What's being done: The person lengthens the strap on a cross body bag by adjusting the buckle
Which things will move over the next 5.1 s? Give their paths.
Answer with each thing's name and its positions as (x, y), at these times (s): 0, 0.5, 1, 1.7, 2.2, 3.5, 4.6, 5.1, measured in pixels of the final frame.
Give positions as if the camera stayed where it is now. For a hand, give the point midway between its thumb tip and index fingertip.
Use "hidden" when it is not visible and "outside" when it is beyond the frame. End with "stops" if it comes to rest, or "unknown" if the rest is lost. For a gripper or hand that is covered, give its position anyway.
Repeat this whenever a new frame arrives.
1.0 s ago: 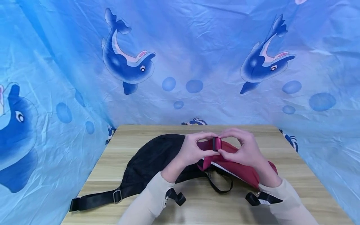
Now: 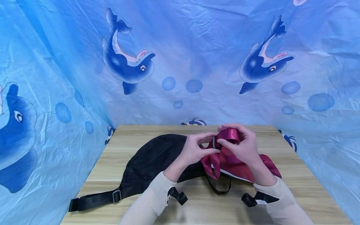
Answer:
left hand: (216, 143) (215, 142) (211, 140) (214, 142) (214, 143) (210, 135) (213, 140) (215, 141)
right hand: (219, 133) (213, 148) (217, 150) (215, 151) (215, 151) (219, 142) (212, 137) (213, 135)

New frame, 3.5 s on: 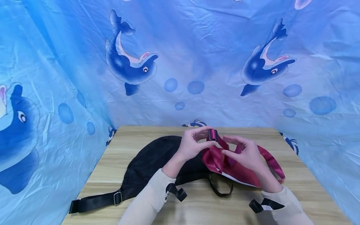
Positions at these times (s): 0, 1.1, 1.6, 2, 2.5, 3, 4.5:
left hand: (212, 137) (216, 141) (217, 142) (214, 140) (212, 137) (211, 138) unknown
right hand: (221, 144) (214, 138) (215, 136) (216, 139) (219, 147) (216, 150) unknown

